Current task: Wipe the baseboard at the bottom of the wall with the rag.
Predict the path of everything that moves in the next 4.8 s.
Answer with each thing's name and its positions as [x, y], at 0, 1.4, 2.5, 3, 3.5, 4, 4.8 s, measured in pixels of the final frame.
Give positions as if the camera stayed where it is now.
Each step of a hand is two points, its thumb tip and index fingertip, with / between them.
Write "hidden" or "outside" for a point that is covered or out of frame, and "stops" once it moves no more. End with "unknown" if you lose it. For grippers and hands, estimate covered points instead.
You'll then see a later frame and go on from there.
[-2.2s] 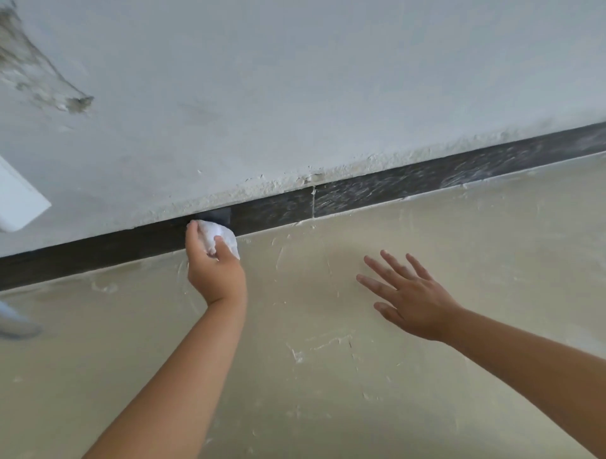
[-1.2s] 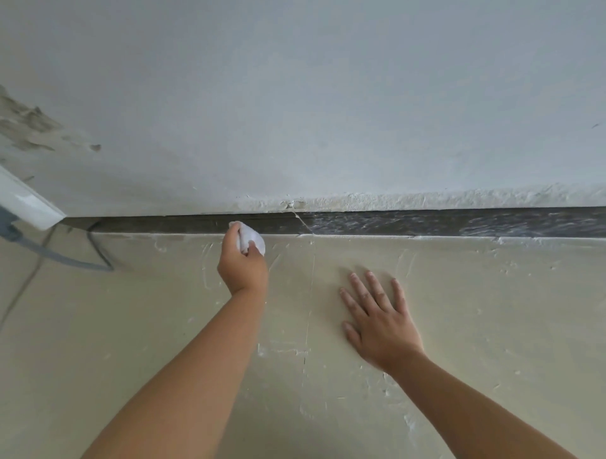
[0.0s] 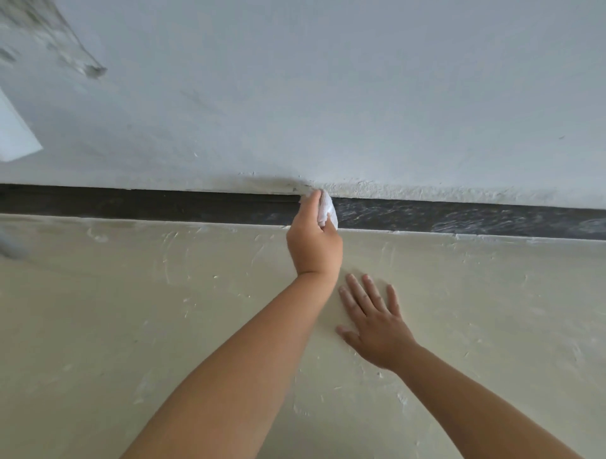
small white rag: [325, 207] [237, 224] [284, 228] [359, 232] [359, 217] [319, 221] [329, 228]
left hand: [316, 217]/[327, 190] [236, 230]/[218, 210] [282, 234]/[263, 213] [350, 238]/[338, 210] [352, 226]/[346, 197] [313, 231]/[308, 203] [325, 228]/[316, 208]
right hand: [339, 308]/[349, 299] [347, 312]/[345, 288] [358, 317]/[350, 297] [356, 320]/[351, 295] [379, 330]/[362, 298] [415, 335]/[401, 304] [417, 330]/[407, 307]

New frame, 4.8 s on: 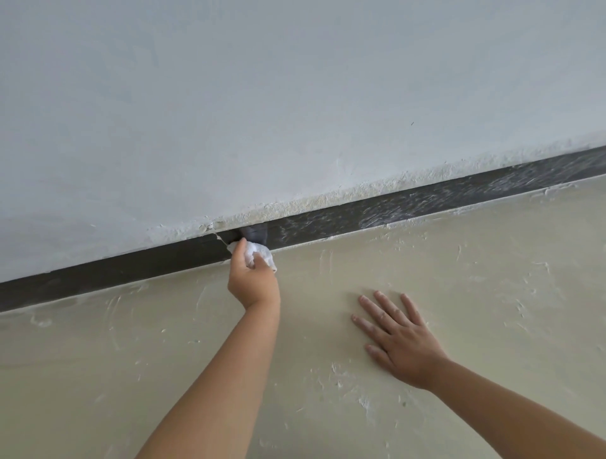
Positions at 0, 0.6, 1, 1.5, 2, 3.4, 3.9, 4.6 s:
small white rag: [257, 255] [262, 265] [324, 250] [219, 254] [268, 252] [329, 266] [392, 279] [436, 208]
left hand: [252, 257]/[241, 239] [258, 270]/[253, 253] [321, 255]/[320, 239] [217, 259]/[207, 242] [265, 261]/[260, 241] [278, 276]/[280, 275] [276, 274]/[282, 273] [269, 300]/[268, 279]
right hand: [366, 330]/[357, 308] [364, 333]/[355, 309] [365, 332]/[354, 309] [364, 334]/[354, 309] [363, 331]/[355, 309] [337, 258]/[323, 235] [395, 276]/[383, 262] [432, 216]/[446, 194]

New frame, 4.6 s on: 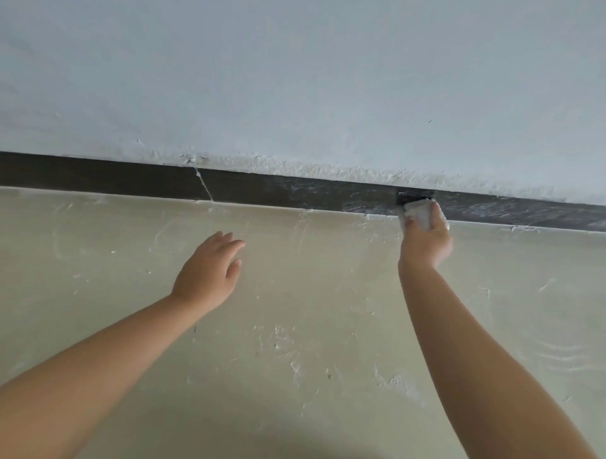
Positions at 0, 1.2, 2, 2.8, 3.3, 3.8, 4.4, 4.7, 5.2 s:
small white rag: [419, 213] [451, 222] [461, 215] [472, 210] [394, 209] [448, 215] [464, 231] [471, 220] [362, 202]
left hand: [235, 253]/[239, 232] [270, 244]/[263, 238] [271, 243]/[262, 235] [264, 251]/[264, 234] [265, 251]/[263, 235] [263, 252]/[263, 235] [262, 253]/[262, 237] stops
right hand: [414, 219]/[432, 203] [445, 232]/[484, 218] [453, 217]/[478, 208] [459, 213]/[491, 202] [388, 212]/[419, 197] [436, 221]/[470, 212] [451, 242]/[485, 222] [458, 240]/[497, 215] [352, 208]/[385, 183]

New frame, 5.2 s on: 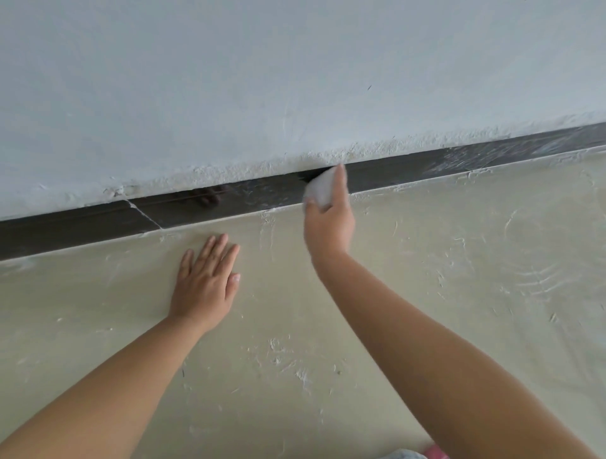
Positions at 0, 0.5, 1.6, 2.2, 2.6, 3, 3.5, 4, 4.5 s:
small white rag: [322, 188] [350, 176] [361, 177] [398, 197] [406, 172] [312, 195] [422, 168] [359, 186] [263, 207]
left hand: [232, 273]/[228, 251] [188, 293]/[186, 272] [166, 293]/[159, 277] [175, 292]/[167, 274] [211, 284]/[205, 266] [209, 284]/[203, 263] stops
right hand: [312, 197]/[340, 162] [333, 182]/[361, 159] [352, 189]/[381, 166] [390, 200]/[408, 186] [393, 184]/[422, 160] [297, 205]/[326, 173] [406, 180]/[420, 166] [350, 194]/[373, 175] [261, 210]/[283, 187]

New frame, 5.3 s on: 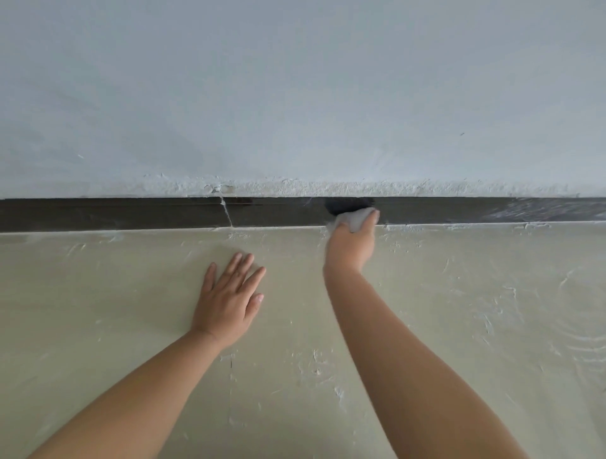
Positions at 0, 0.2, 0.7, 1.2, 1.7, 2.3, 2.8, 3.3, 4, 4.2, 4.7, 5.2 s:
small white rag: [355, 220] [338, 214] [330, 217] [284, 215] [361, 211] [316, 220] [428, 217] [419, 230] [252, 219] [252, 228] [340, 217] [415, 215]
left hand: [260, 281]/[256, 268] [229, 284]/[225, 271] [221, 284]/[220, 273] [223, 286]/[220, 273] [226, 285]/[221, 271] [226, 299]/[220, 281] [260, 296]/[253, 283] [282, 273]/[269, 280] [211, 292]/[208, 280] [211, 291]/[208, 279] [217, 290]/[212, 275] [271, 269]/[266, 262]
right hand: [345, 222]/[374, 207] [328, 219]/[358, 199] [321, 222]/[344, 206] [270, 227]/[284, 211] [348, 221]/[381, 206] [309, 228]/[327, 217] [431, 230]/[455, 206] [425, 243]/[436, 215] [246, 233]/[263, 200] [250, 240]/[264, 210] [342, 224]/[361, 209] [420, 226]/[437, 215]

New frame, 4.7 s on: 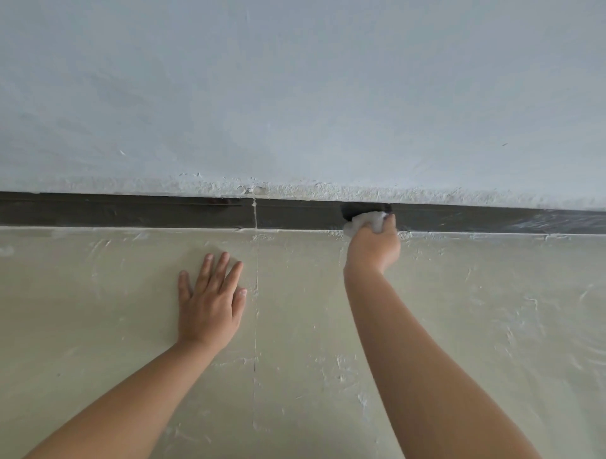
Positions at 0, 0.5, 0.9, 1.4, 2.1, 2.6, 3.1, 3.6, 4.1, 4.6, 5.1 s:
small white rag: [367, 222] [443, 224] [499, 245] [591, 270] outside [599, 254] outside [594, 256] outside [594, 229] [603, 224]
left hand: [242, 292]/[235, 276] [299, 273]/[290, 265] [364, 269]/[347, 275] [439, 264]/[409, 274] [527, 273]/[492, 267] [553, 284]/[512, 258] [491, 292]/[469, 286] [503, 286]/[482, 280] [484, 278]/[463, 267] [477, 284]/[462, 266] [475, 285]/[464, 265]
right hand: [370, 230]/[388, 215] [449, 235]/[465, 224] [512, 258]/[515, 234] outside [592, 244]/outside [596, 252]/[599, 240] outside/[600, 263] outside/[594, 239] outside [588, 223]/outside [599, 221]/outside

